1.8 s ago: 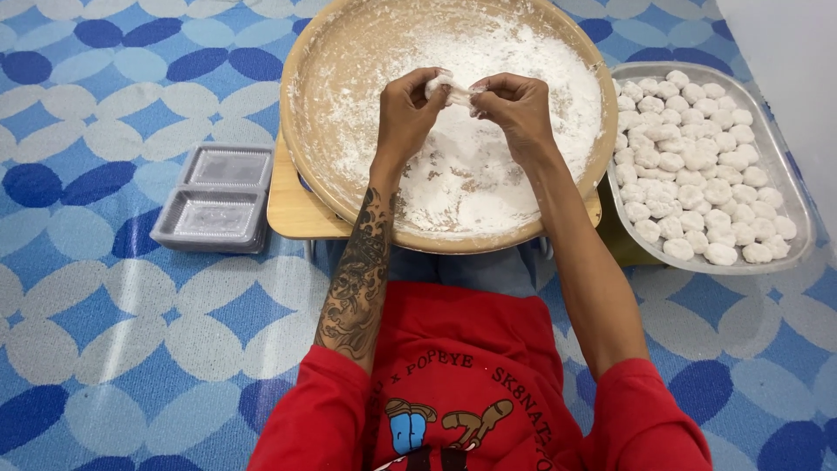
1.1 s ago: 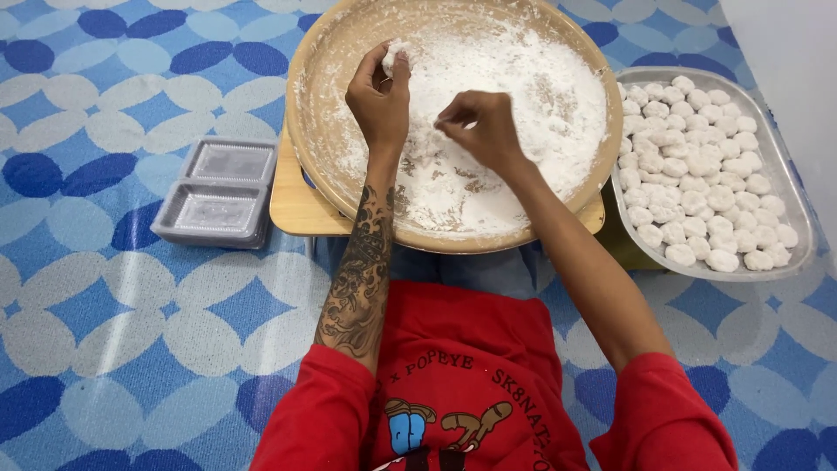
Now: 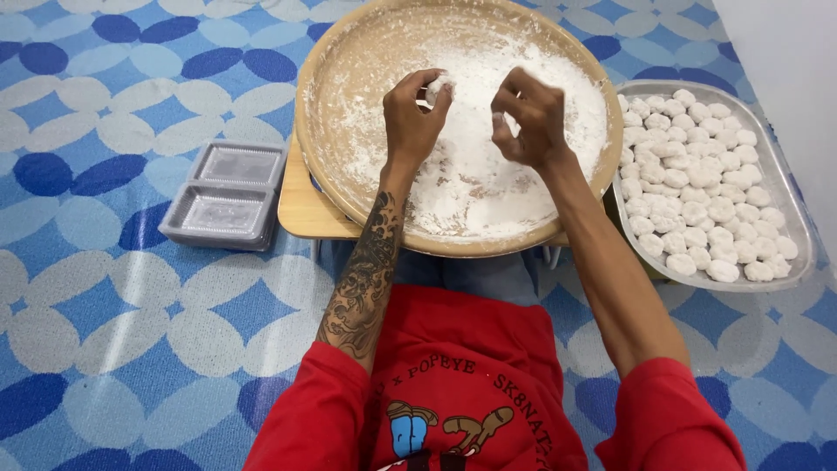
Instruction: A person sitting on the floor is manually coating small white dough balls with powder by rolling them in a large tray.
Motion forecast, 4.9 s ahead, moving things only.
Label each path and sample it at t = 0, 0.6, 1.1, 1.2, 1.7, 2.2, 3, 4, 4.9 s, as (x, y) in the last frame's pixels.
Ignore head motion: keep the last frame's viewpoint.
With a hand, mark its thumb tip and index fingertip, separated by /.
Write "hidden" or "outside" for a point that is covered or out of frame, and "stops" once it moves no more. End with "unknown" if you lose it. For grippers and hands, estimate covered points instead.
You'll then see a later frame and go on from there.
small white dough ball: (437, 88) (464, 102) (476, 126) (476, 134) (476, 106) (475, 104) (479, 105) (461, 166) (473, 115)
left hand: (449, 89)/(444, 73) (475, 115)/(466, 84) (455, 118)/(463, 90) (444, 113)/(453, 92) (473, 115)/(474, 96) (474, 114)/(473, 94) (476, 114)/(476, 96) (440, 95)/(446, 81) (471, 116)/(472, 97)
right hand: (494, 116)/(502, 120) (475, 111)/(471, 82) (474, 127)/(474, 119) (479, 141)/(474, 128) (476, 113)/(481, 96) (476, 114)/(479, 94) (479, 113)/(478, 95) (460, 172)/(459, 159) (474, 126)/(473, 103)

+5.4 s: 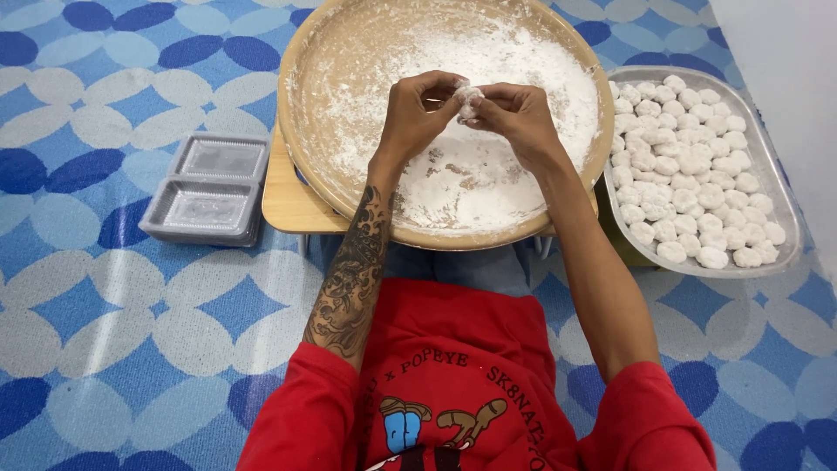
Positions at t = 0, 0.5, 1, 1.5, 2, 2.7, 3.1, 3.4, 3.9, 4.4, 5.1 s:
left hand: (466, 101)/(467, 83) (475, 108)/(467, 75) (472, 109)/(472, 96) (468, 105)/(470, 86) (458, 91)/(466, 81) (461, 85)/(466, 83) (464, 102)/(464, 84) (476, 109)/(474, 97) (478, 109)/(477, 81) (472, 105)/(473, 88) (476, 100)/(474, 93)

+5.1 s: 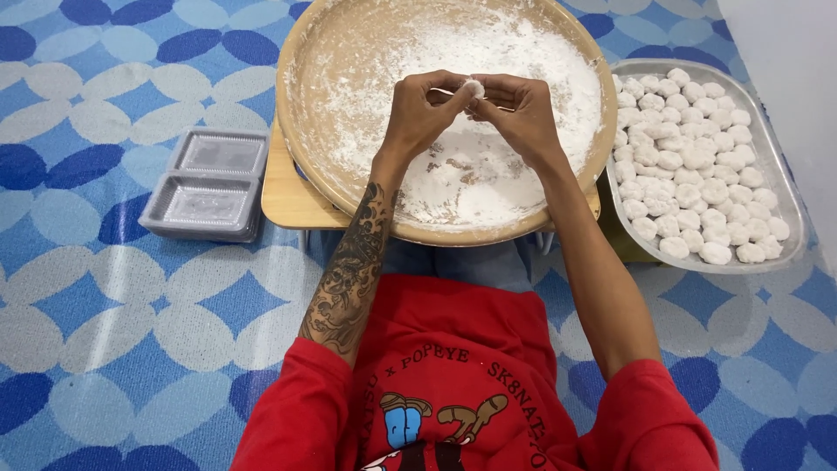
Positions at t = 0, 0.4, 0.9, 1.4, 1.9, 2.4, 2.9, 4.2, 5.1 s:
right hand: (466, 107)/(468, 78) (474, 94)/(475, 77) (483, 92)/(470, 75) (480, 91)/(472, 77) (472, 101)/(471, 71) (471, 101)/(475, 80) (475, 96)/(475, 78) (488, 84)/(474, 73) (493, 88)/(473, 79)

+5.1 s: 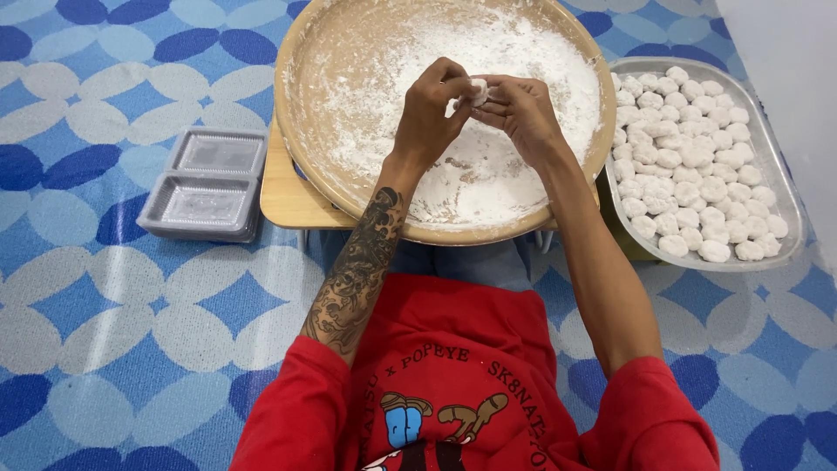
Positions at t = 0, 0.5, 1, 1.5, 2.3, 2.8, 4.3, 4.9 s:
left hand: (475, 97)/(478, 95) (484, 93)/(478, 69) (476, 90)/(476, 74) (476, 87)/(474, 68) (476, 88)/(472, 76) (475, 91)/(472, 75) (475, 103)/(469, 88) (481, 106)/(476, 87)
right hand: (493, 88)/(473, 79) (482, 88)/(480, 71) (481, 84)/(470, 73) (478, 89)/(468, 72) (486, 85)/(484, 59) (476, 98)/(470, 77) (492, 102)/(475, 82) (491, 96)/(475, 82)

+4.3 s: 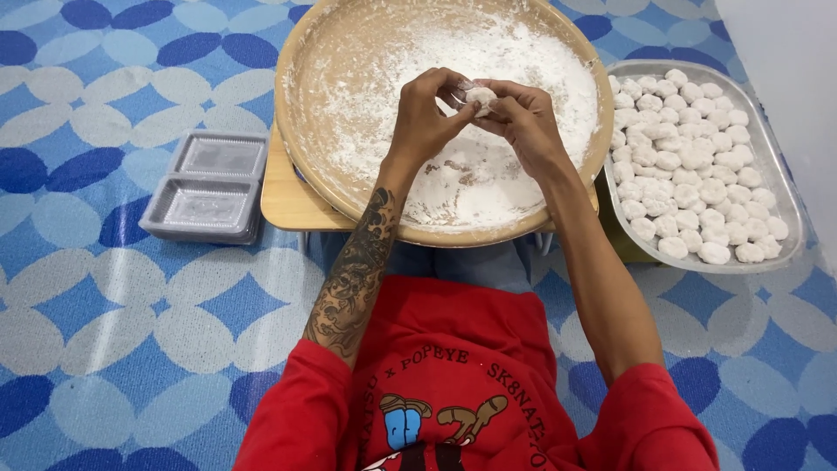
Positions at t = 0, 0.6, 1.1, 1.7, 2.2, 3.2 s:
small white dough ball: (480, 99) (483, 97) (480, 101) (476, 151) (474, 142) (470, 146)
left hand: (476, 104)/(469, 89) (481, 107)/(477, 89) (482, 107)/(473, 94) (449, 93)/(460, 82) stops
right hand: (493, 103)/(475, 83) (491, 97)/(475, 83) (480, 102)/(472, 89) (474, 158)/(468, 143) (490, 148)/(471, 136) (475, 157)/(462, 137)

